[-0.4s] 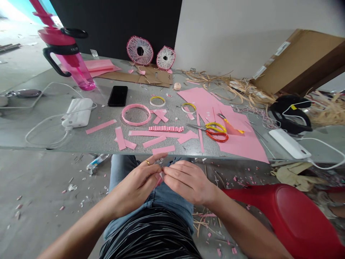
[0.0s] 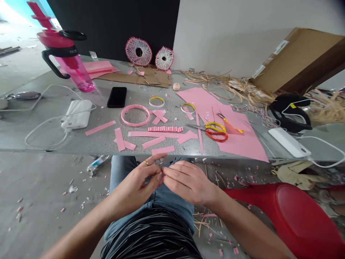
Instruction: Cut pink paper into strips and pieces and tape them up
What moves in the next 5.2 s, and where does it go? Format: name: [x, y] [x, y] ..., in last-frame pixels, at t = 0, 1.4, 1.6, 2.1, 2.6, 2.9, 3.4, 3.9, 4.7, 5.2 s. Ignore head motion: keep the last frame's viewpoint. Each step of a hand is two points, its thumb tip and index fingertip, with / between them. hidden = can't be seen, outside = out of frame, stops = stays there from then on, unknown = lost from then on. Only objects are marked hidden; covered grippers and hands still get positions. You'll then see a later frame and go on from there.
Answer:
short pink paper strip: [161, 178] [148, 178] [130, 140] [125, 139] [128, 139] stops
short pink paper strip: [163, 150] [163, 150] [163, 150] [163, 150] [159, 154] [151, 171] [136, 180] [140, 188] [147, 202] [147, 204]
small white tape pieces: [159, 161] hidden [105, 151] [96, 154] [114, 158] [132, 160] [141, 159] [146, 162] [154, 167] [156, 171]
left hand: [162, 175]/[162, 187] [144, 169]/[150, 171] [90, 158]/[100, 145] [63, 161]/[80, 144] [97, 158]/[108, 147] [124, 163]/[133, 155] [131, 167]/[135, 172] unknown
right hand: [169, 183]/[162, 182] [153, 164]/[153, 169] [135, 130]/[134, 134] [130, 119]/[125, 121] [161, 156]/[158, 157] [152, 163]/[151, 168] [152, 166]/[150, 170] [152, 167]/[147, 170] [162, 184]/[154, 185] [163, 192]/[157, 191]

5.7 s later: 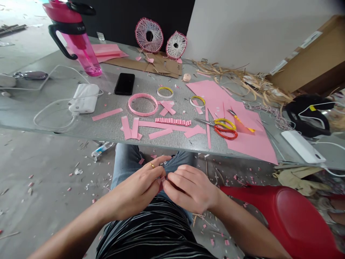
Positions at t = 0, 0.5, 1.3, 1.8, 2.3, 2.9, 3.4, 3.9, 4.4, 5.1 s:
short pink paper strip: [161, 184] [161, 184] [162, 185] [154, 198] [152, 185] [121, 153] [119, 125] stops
short pink paper strip: [161, 133] [161, 133] [161, 133] [161, 133] [161, 133] [161, 133] [157, 136] [163, 157] [152, 166] hidden
small white tape pieces: hidden hidden hidden hidden [156, 153] [112, 144] [124, 142] [138, 139] [153, 137] [159, 151]
left hand: [162, 179]/[163, 189] [163, 179]/[163, 190] [163, 179]/[164, 189] [163, 177]/[168, 187] [157, 165]/[158, 175] [125, 139]/[127, 144] [124, 115]/[120, 111] [146, 142]/[151, 140] [140, 144]/[142, 152] [157, 174]/[165, 178]
right hand: [169, 188]/[163, 185] [169, 188]/[164, 186] [171, 187]/[166, 184] [171, 186]/[165, 182] [171, 171]/[169, 172] [174, 155]/[171, 160] [156, 144]/[152, 141] [161, 141]/[158, 144] [166, 145]/[161, 147] [157, 152]/[157, 156]

